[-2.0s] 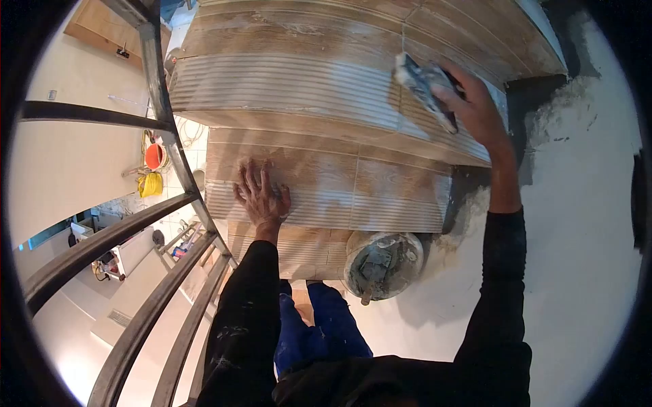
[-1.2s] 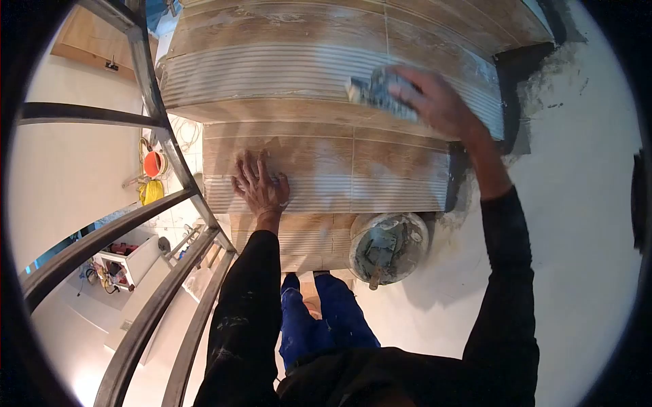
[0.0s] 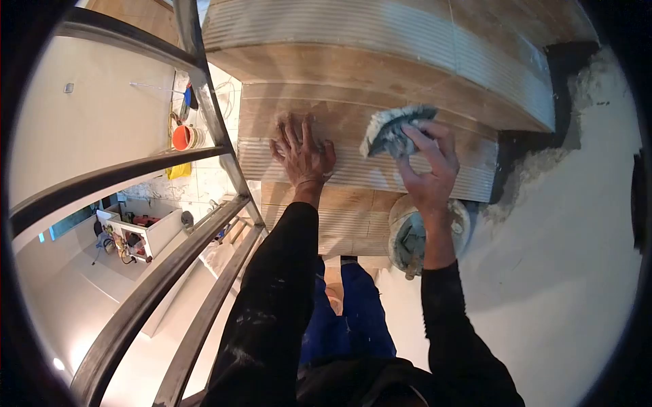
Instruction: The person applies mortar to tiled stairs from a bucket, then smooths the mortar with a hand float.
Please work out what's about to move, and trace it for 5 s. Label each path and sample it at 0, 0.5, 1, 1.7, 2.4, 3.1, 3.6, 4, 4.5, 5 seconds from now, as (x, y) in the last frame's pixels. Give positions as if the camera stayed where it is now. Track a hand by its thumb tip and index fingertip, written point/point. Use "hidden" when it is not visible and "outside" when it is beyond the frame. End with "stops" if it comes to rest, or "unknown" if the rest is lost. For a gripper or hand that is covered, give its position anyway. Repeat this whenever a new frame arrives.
mortar-covered hand float: (395, 130) (419, 117) (411, 144) (397, 191) (363, 257) (359, 207) (359, 208) (339, 204) (358, 199) (341, 206)
left hand: (326, 144)/(310, 113) (326, 143)/(309, 116) (325, 142)/(309, 117) (327, 143)/(306, 117) (326, 140)/(313, 122) (320, 148)/(310, 130) (319, 147)/(306, 130) (308, 144)/(301, 126) stops
right hand: (403, 154)/(408, 126) (412, 142)/(415, 123) (411, 161)/(421, 143) (412, 214)/(411, 188) (371, 271)/(375, 249) (352, 211)/(354, 212) (354, 212)/(364, 210) (343, 211)/(352, 205) (357, 203)/(362, 202) (344, 211)/(352, 203)

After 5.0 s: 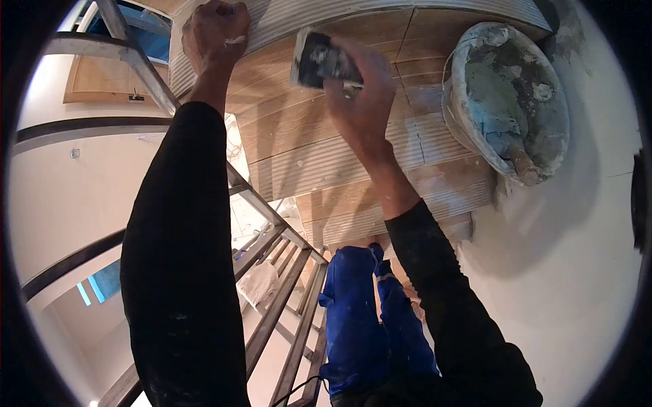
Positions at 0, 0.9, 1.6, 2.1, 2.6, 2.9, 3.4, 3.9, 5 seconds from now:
mortar-covered hand float: (326, 61) (370, 43) (333, 64) (396, 34) (406, 28) (379, 43) (381, 39) (346, 41) (339, 37)
left hand: (238, 5)/(228, 8) (241, 10)/(228, 10) (243, 23)/(229, 11) (241, 11)/(231, 10) (239, 6)/(230, 6) (238, 7)/(230, 9) (239, 20)/(229, 11) (241, 17)/(229, 12) (242, 22)/(231, 10)
right hand: (339, 73)/(343, 43) (370, 59)/(388, 32) (341, 72)/(348, 45) (390, 49)/(408, 28) (411, 43)/(428, 25) (380, 60)/(395, 35) (377, 58)/(393, 29) (332, 67)/(326, 41) (340, 52)/(346, 22)

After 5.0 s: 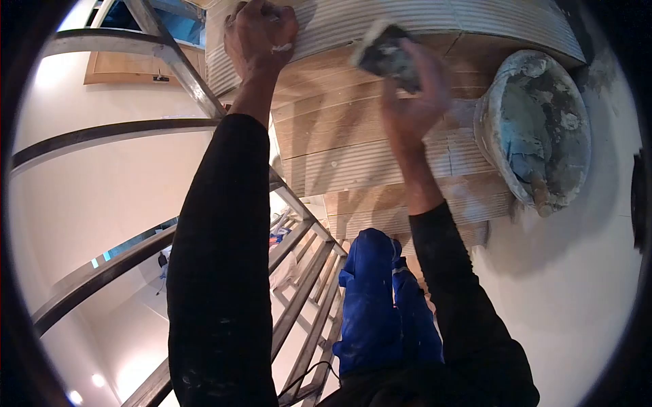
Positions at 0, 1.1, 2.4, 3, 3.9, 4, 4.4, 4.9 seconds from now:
mortar-covered hand float: (389, 57) (333, 97) (348, 82) (570, 217) (534, 129) (550, 133) (585, 231) (512, 338)
white mortar bucket with trowel: (536, 130) (536, 130) (536, 130) (536, 130) (536, 130) (536, 130) (536, 130) (532, 204)
left hand: (285, 23)/(273, 10) (288, 11)/(274, 12) (281, 14)/(271, 15) (282, 14)/(272, 10) (284, 7)/(273, 6) (283, 5)/(270, 0) (497, 121)/(480, 116) (502, 236)/(488, 206)
right hand: (389, 72)/(398, 45) (336, 119)/(322, 91) (339, 110)/(332, 84) (596, 222)/(593, 164) (543, 108)/(533, 111) (564, 115)/(550, 117) (602, 237)/(593, 202) (528, 336)/(524, 317)

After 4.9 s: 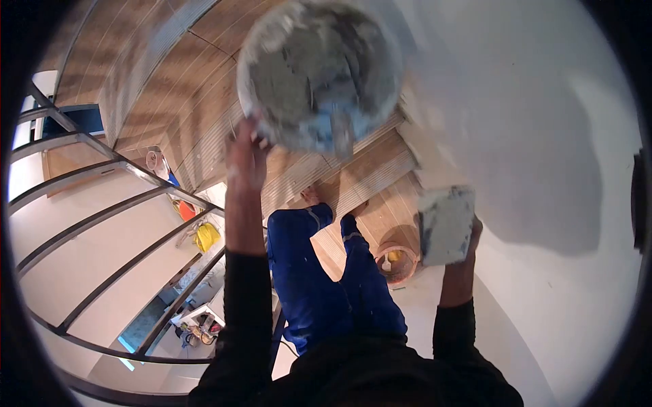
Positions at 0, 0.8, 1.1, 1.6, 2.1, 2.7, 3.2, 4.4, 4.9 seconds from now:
mortar-covered hand float: (446, 226) (434, 248) (424, 241) (365, 144) (259, 25) (239, 17) (216, 25) (221, 24) (190, 52)
white mortar bucket with trowel: (319, 76) (387, 186) (384, 171) (365, 168) stops
left hand: (250, 113)/(255, 105) (362, 195)/(356, 188) (366, 177)/(359, 170) (250, 128)/(248, 128) (228, 98)/(205, 98) stops
right hand: (468, 213)/(445, 194) (455, 235)/(430, 225) (444, 230)/(422, 222) (369, 155)/(370, 129) (270, 35)/(263, 16) (243, 23)/(244, 8) (225, 31)/(217, 15) (227, 39)/(210, 33) (198, 59)/(190, 41)

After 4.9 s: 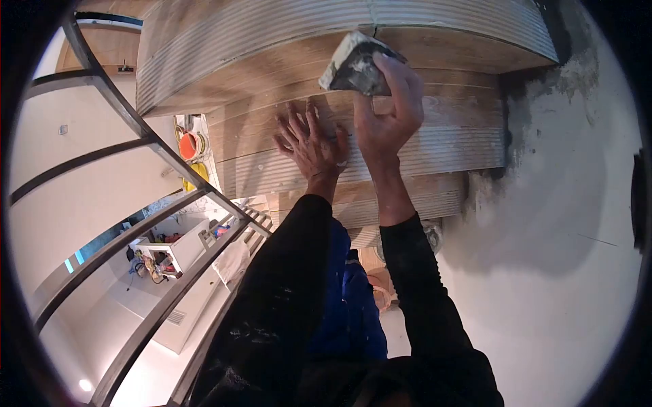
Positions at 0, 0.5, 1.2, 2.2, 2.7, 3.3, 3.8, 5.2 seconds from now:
mortar-covered hand float: (359, 65) (410, 53) (367, 72) (497, 57) (384, 96) (397, 62) (305, 79) (309, 87)
left hand: (337, 129)/(308, 101) (339, 129)/(310, 99) (332, 126)/(305, 100) (338, 129)/(307, 101) (338, 128)/(310, 102) (338, 127)/(310, 101) (327, 125)/(309, 102) (324, 127)/(303, 105)
right hand: (361, 82)/(377, 54) (385, 71)/(416, 54) (360, 89)/(394, 70) (526, 47)/(508, 44) (373, 115)/(397, 91) (383, 76)/(411, 60) (310, 104)/(329, 72) (307, 107)/(327, 75)

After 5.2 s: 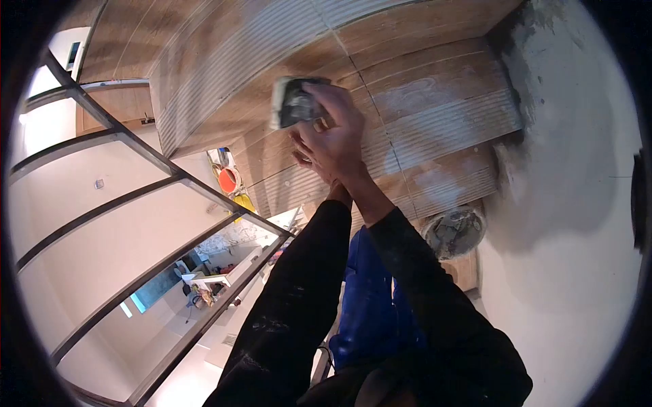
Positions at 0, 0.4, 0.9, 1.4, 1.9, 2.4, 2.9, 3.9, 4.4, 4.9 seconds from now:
mortar-covered hand float: (297, 101) (315, 88) (305, 108) (300, 98) (327, 87) (291, 116) (292, 111) (420, 75) (284, 138) (463, 257)
left hand: (337, 134)/(312, 119) (342, 132)/(313, 114) (337, 131)/(310, 118) (303, 155)/(273, 145) (300, 156)/(271, 143) (302, 155)/(273, 143) (300, 157)/(271, 145) (301, 157)/(272, 143) (305, 158)/(272, 144) (302, 152)/(274, 145)
right hand: (302, 119)/(309, 87) (327, 106)/(335, 79) (313, 120)/(319, 92) (306, 115)/(326, 100) (325, 99)/(334, 84) (294, 124)/(303, 112) (292, 120)/(303, 105) (439, 78)/(439, 68) (290, 147)/(291, 126) (472, 254)/(468, 247)

